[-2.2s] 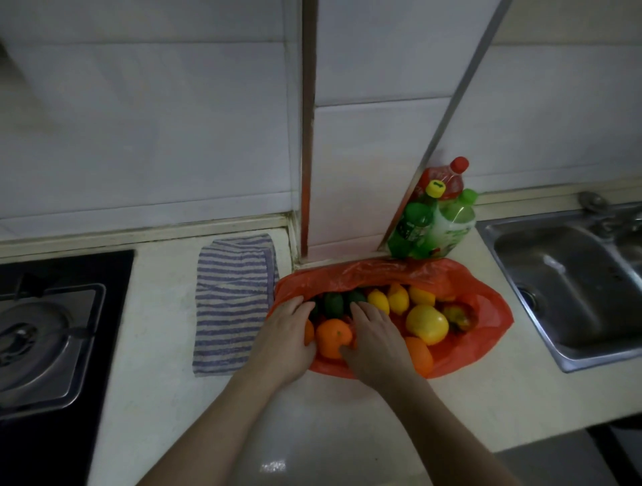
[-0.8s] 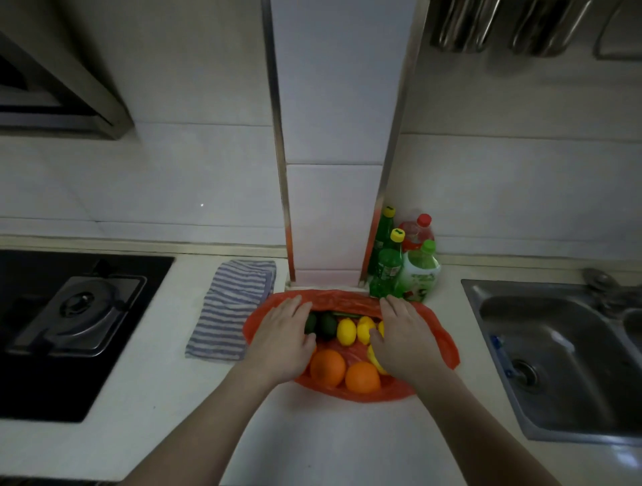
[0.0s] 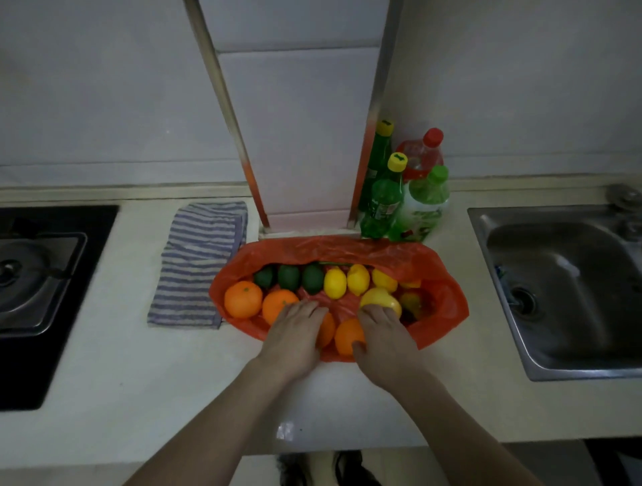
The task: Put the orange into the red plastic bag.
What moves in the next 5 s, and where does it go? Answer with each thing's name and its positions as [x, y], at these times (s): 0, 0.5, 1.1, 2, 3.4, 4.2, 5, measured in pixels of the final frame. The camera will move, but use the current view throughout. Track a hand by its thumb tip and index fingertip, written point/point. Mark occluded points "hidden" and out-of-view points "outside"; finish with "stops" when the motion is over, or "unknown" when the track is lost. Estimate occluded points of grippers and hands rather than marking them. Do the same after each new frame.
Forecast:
orange: [318, 329] [320, 316] [319, 310] [319, 306] [313, 307] stops
orange: [352, 338] [350, 331] [349, 327] [351, 314] stops
left hand: [315, 342]/[327, 302] [321, 326]/[328, 286] [317, 317]/[325, 279] [314, 316]/[320, 279] [310, 307]/[310, 263] [221, 280]/[213, 240] [211, 275]/[208, 284]
right hand: [352, 339]/[355, 306] [341, 329]/[351, 313] [346, 338]/[347, 304] [340, 321]/[352, 291] [341, 303]/[354, 266] [277, 298]/[292, 250] [285, 329]/[284, 328]

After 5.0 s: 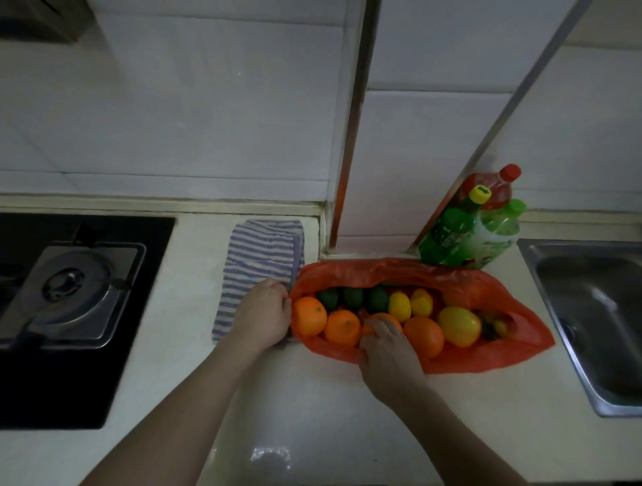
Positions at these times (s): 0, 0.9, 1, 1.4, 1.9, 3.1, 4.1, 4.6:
red plastic bag: [413, 316] [420, 317] [421, 319] [419, 318] [426, 316] [421, 318] [421, 314] [401, 315]
left hand: [289, 295]/[286, 304] [292, 302]/[287, 291] [299, 306]/[294, 296] [289, 300]/[287, 312] [298, 261]/[299, 271] [326, 299]/[330, 272] [329, 248]/[326, 252] [372, 271]/[368, 254]
right hand: [363, 354]/[361, 353] [363, 360]/[371, 363] [362, 357]/[373, 362] [378, 363]/[379, 357] [402, 350]/[404, 345] [469, 313]/[468, 288] [536, 267]/[534, 271] [541, 299]/[538, 297]

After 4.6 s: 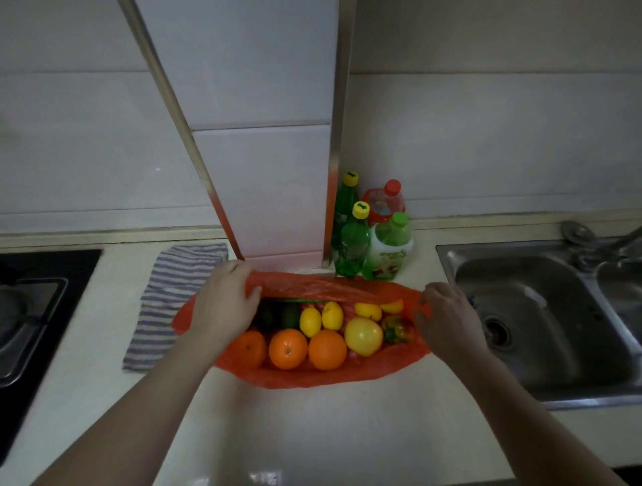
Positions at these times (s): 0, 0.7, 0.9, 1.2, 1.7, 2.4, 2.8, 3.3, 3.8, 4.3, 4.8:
left hand: [256, 290]/[254, 274] [355, 357]/[344, 338] [354, 372]/[346, 354] [354, 380]/[350, 368] [349, 367]/[349, 361] [349, 363]/[351, 359] [352, 360]/[355, 356] [351, 359]/[354, 357] [351, 355]/[354, 353] stops
right hand: [418, 305]/[418, 303] [421, 329]/[430, 327] [429, 330]/[433, 345] [433, 342]/[438, 352] [439, 344]/[430, 347] [408, 327]/[427, 331] [424, 350]/[433, 346] [420, 351]/[427, 342] [431, 329]/[429, 305] [437, 309]/[434, 307] [444, 290]/[441, 290]

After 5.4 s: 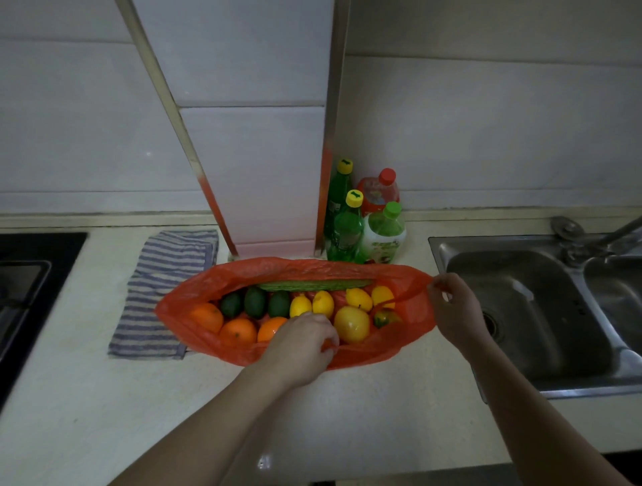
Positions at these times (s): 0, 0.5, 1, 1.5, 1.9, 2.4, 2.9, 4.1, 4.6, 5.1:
red plastic bag: [297, 312] [297, 314] [286, 319] [298, 326] [307, 317] [326, 311] [333, 309] [327, 306] stops
left hand: [335, 346]/[339, 345] [333, 345]/[333, 329] [292, 335]/[295, 299] [200, 326]/[203, 288] [163, 309]/[156, 295] [176, 298]/[174, 307] [178, 283]/[179, 296] [174, 282]/[174, 297] [214, 303]/[202, 287] [173, 298]/[178, 305]
right hand: [429, 288]/[426, 288] [421, 292]/[419, 281] [394, 299]/[402, 270] [314, 302]/[336, 267] [250, 301]/[264, 270] [226, 308]/[231, 287] [214, 301]/[215, 277] [222, 305]/[221, 273] [229, 291]/[228, 267] [231, 289]/[221, 259]

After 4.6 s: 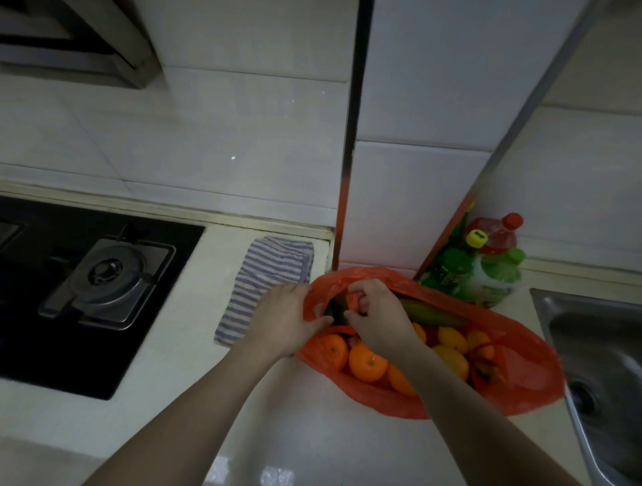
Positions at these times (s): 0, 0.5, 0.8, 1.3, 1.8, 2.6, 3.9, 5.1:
red plastic bag: [426, 343] [424, 339] [424, 340] [417, 341] [411, 345] stops
left hand: [331, 317]/[316, 298] [296, 305]/[295, 311] [293, 312]/[288, 323] [288, 324]/[286, 326] [354, 341]/[348, 297] [310, 399]/[290, 330] outside outside
right hand: [347, 308]/[348, 285] [352, 307]/[347, 277] [349, 328]/[348, 290] [382, 347]/[394, 306] [486, 375]/[498, 327] [475, 387]/[480, 320] outside outside

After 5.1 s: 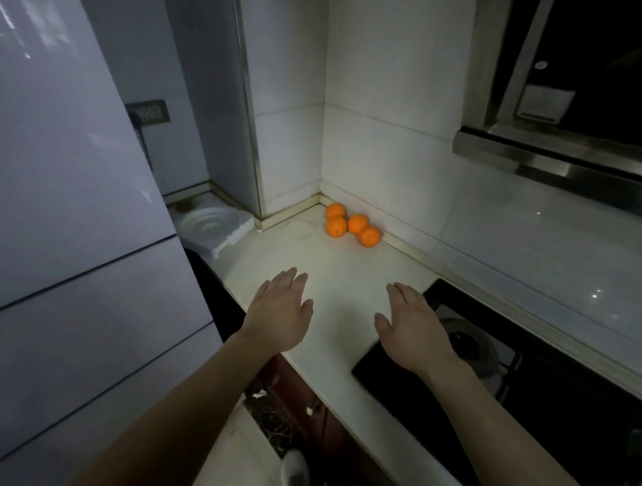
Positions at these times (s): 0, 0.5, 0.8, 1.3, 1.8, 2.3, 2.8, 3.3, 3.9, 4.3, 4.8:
orange: [336, 226] [336, 226] [337, 226] [337, 232] [336, 217] [318, 245] [387, 338] outside hidden hidden hidden
orange: [369, 236] [369, 236] [368, 236] [371, 242] [370, 225] [375, 263] [474, 390] outside hidden hidden hidden
left hand: [310, 297]/[304, 269] [331, 224]/[325, 207] [342, 224]/[341, 207] [342, 231]/[343, 215] [339, 217]/[338, 196] [319, 257]/[316, 219] [393, 380]/[394, 315] outside unknown
right hand: [379, 310]/[392, 280] [366, 233]/[377, 221] [361, 227]/[371, 213] [361, 232]/[369, 221] [359, 221]/[369, 203] [353, 267]/[380, 236] [449, 423]/[501, 380] unknown

